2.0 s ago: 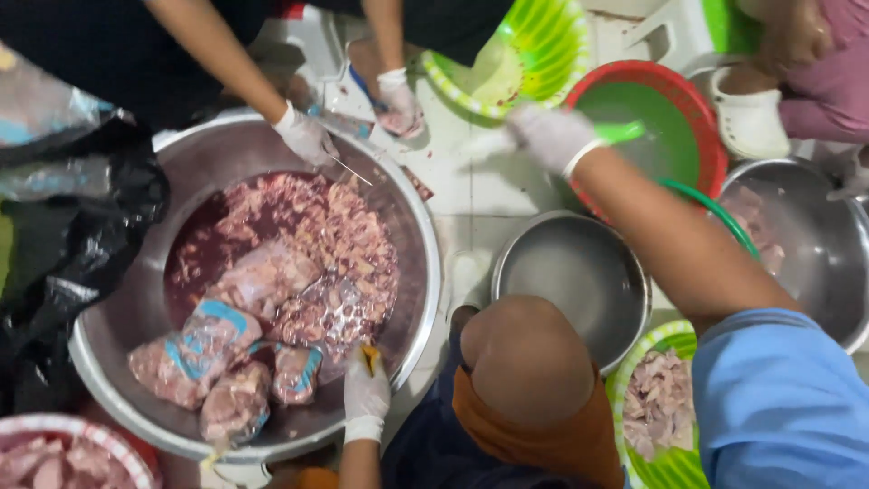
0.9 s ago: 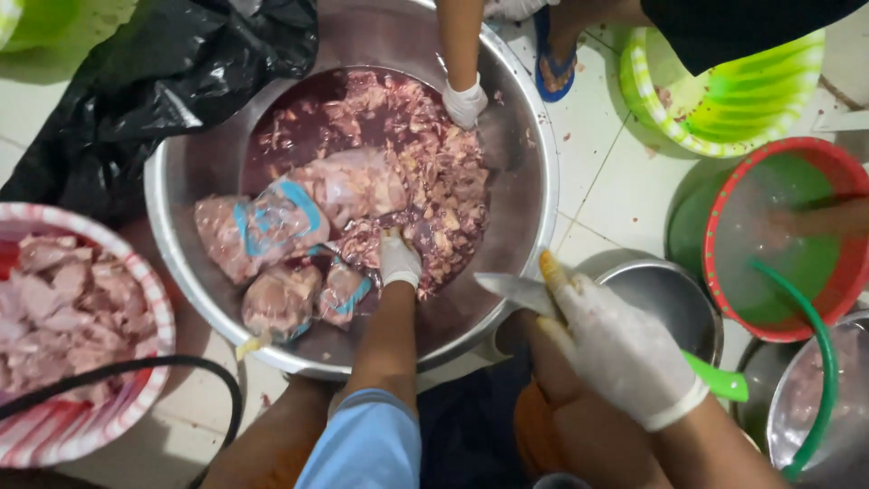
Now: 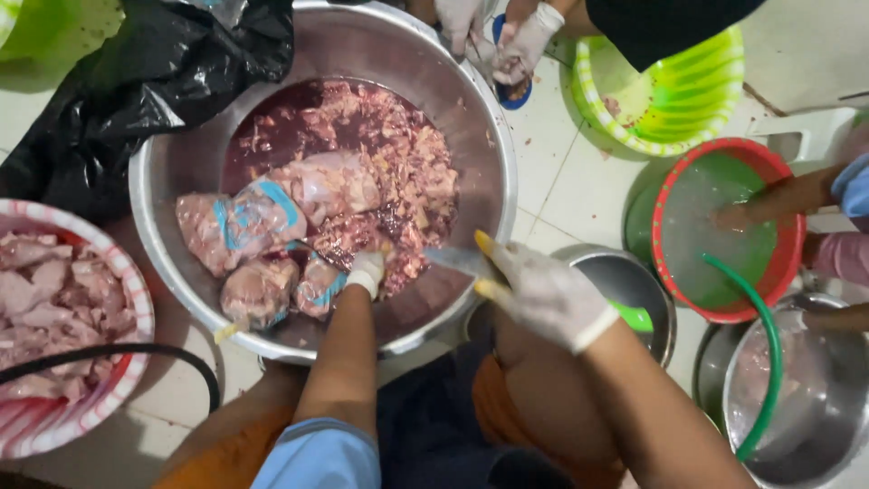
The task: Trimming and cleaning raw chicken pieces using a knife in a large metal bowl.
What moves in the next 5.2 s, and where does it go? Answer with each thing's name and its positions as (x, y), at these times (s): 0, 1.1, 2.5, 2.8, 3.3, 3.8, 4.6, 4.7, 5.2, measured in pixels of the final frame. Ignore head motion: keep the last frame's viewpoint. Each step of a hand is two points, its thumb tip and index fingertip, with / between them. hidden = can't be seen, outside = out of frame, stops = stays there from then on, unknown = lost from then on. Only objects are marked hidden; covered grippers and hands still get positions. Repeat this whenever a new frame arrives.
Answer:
green-handled knife: (536, 287) (454, 319) (418, 290) (407, 311) (412, 287) (394, 266) (377, 241) (375, 239) (400, 285)
raw chicken piece: (380, 251) (370, 273) (346, 269) (347, 289) (355, 281) (352, 281) (345, 263) (345, 261) (335, 278)
left hand: (386, 257)/(384, 258) (374, 278)/(358, 230) (353, 271)/(359, 261) (343, 276)/(357, 271) (366, 280)/(375, 275) (348, 267)/(358, 274) (340, 267)/(342, 262) (338, 267)/(339, 257) (342, 281)/(324, 250)
right hand: (474, 289)/(483, 246) (405, 304)/(386, 262) (374, 260)/(355, 241) (375, 315)/(338, 261) (369, 270)/(356, 240) (372, 285)/(358, 219) (357, 246)/(349, 210) (353, 242)/(347, 207) (349, 265)/(336, 237)

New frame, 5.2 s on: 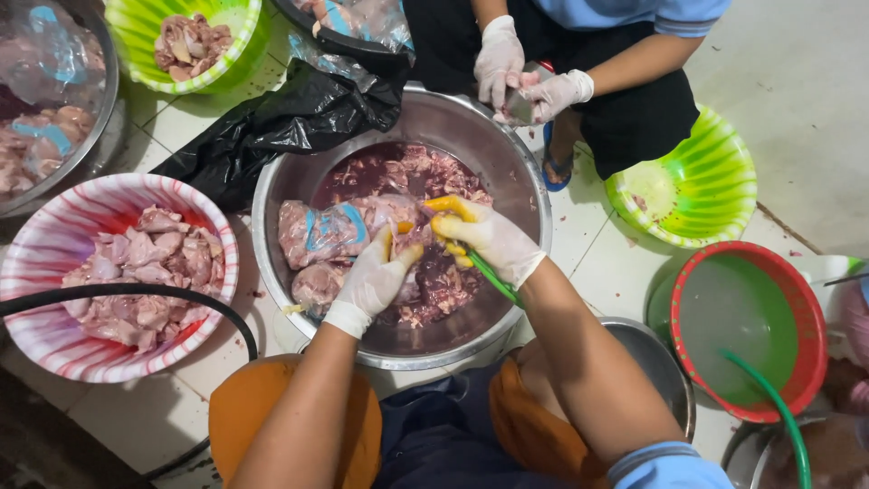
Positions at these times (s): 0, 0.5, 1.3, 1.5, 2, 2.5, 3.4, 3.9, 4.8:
green-handled knife: (464, 249) (464, 235) (468, 255) (477, 234) (489, 235) (450, 282) (447, 261) (463, 255) (420, 282)
raw chicken piece: (414, 242) (429, 240) (418, 261) (422, 249) (415, 256) (414, 210) (395, 224) (363, 216) (367, 219)
left hand: (418, 248)/(404, 231) (428, 249)/(425, 251) (417, 246)/(429, 236) (409, 239)/(420, 222) (435, 259)/(427, 249) (401, 214)/(410, 192) (371, 212)/(396, 225) (340, 210)/(360, 192) (334, 212)/(361, 207)
right hand: (435, 223)/(426, 208) (443, 226)/(439, 204) (442, 241)/(429, 218) (454, 221)/(446, 203) (463, 217)/(458, 203) (434, 289)/(416, 254) (429, 248)/(414, 213) (449, 216)/(438, 193) (397, 247)/(389, 222)

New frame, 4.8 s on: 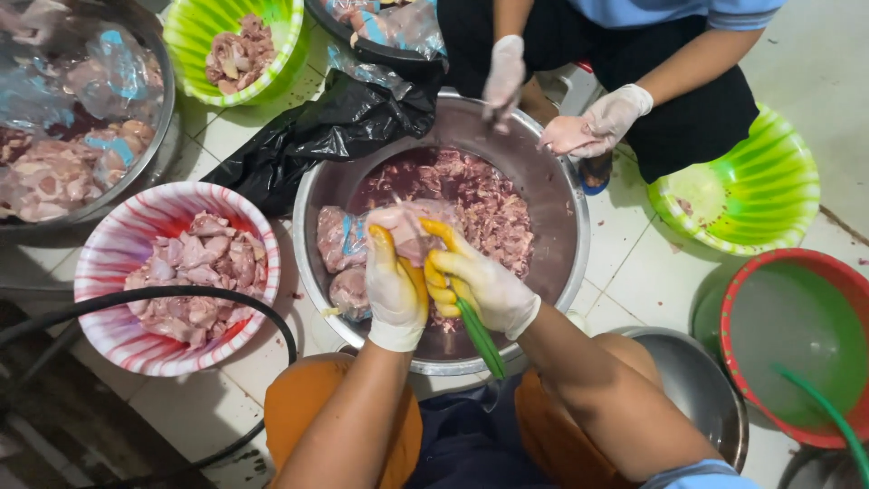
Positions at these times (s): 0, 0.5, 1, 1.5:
green-handled knife: (455, 292) (448, 282) (488, 262) (473, 275)
raw chicken piece: (403, 230) (405, 223) (421, 222) (422, 217)
left hand: (372, 223)/(397, 218) (377, 218)/(393, 211) (383, 211)/(411, 221) (428, 224)/(424, 199)
right hand: (432, 257)/(424, 232) (422, 262)/(417, 216) (475, 227)/(462, 207) (454, 251)/(445, 212)

